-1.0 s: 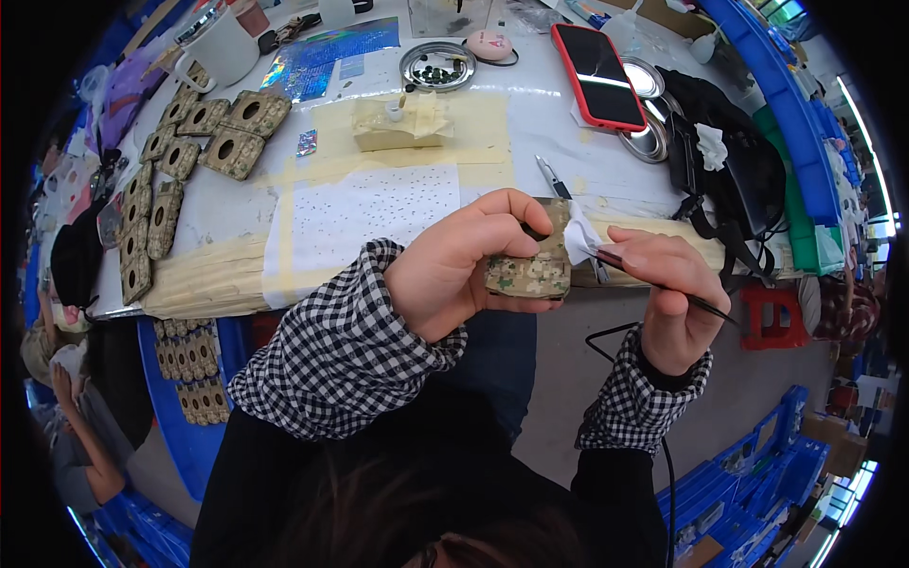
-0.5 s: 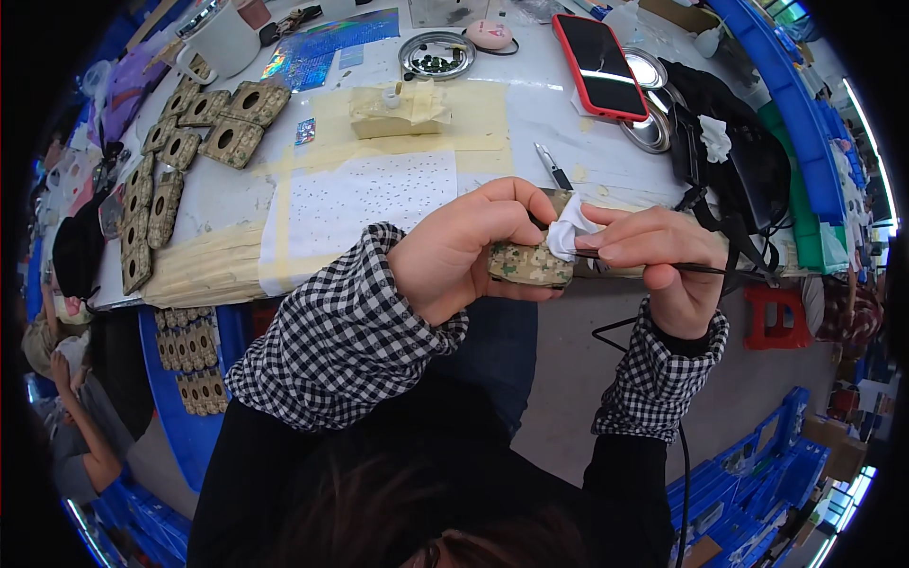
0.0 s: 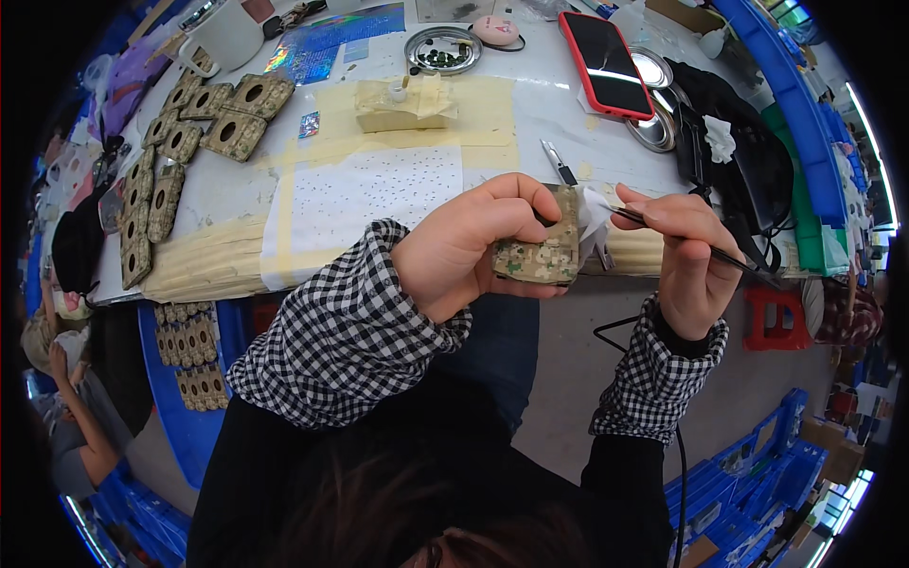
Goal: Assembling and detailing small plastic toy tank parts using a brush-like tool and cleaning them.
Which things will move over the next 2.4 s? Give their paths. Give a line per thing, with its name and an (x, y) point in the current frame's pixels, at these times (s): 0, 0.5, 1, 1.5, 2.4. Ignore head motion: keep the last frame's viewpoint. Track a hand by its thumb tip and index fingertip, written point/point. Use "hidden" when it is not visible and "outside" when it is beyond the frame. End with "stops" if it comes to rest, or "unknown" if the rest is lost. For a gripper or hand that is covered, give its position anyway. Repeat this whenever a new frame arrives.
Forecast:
camouflage plastic toy tank part: (540, 241) (530, 240) (525, 245) (516, 246) (134, 352)
white cleaning tissue: (592, 220) (571, 218) (575, 232) (626, 188) (638, 184)
thin black brush-like tool: (682, 237) (664, 251) (664, 243) (743, 201) (756, 298)
left hand: (541, 224)/(554, 214) (528, 219)/(548, 214) (525, 223)/(548, 218) (504, 225)/(532, 215) (119, 361)/(106, 314)
right hand: (691, 247)/(644, 216) (658, 265)/(613, 235) (659, 259)/(613, 227) (727, 175)/(702, 164) (780, 240)/(768, 232)

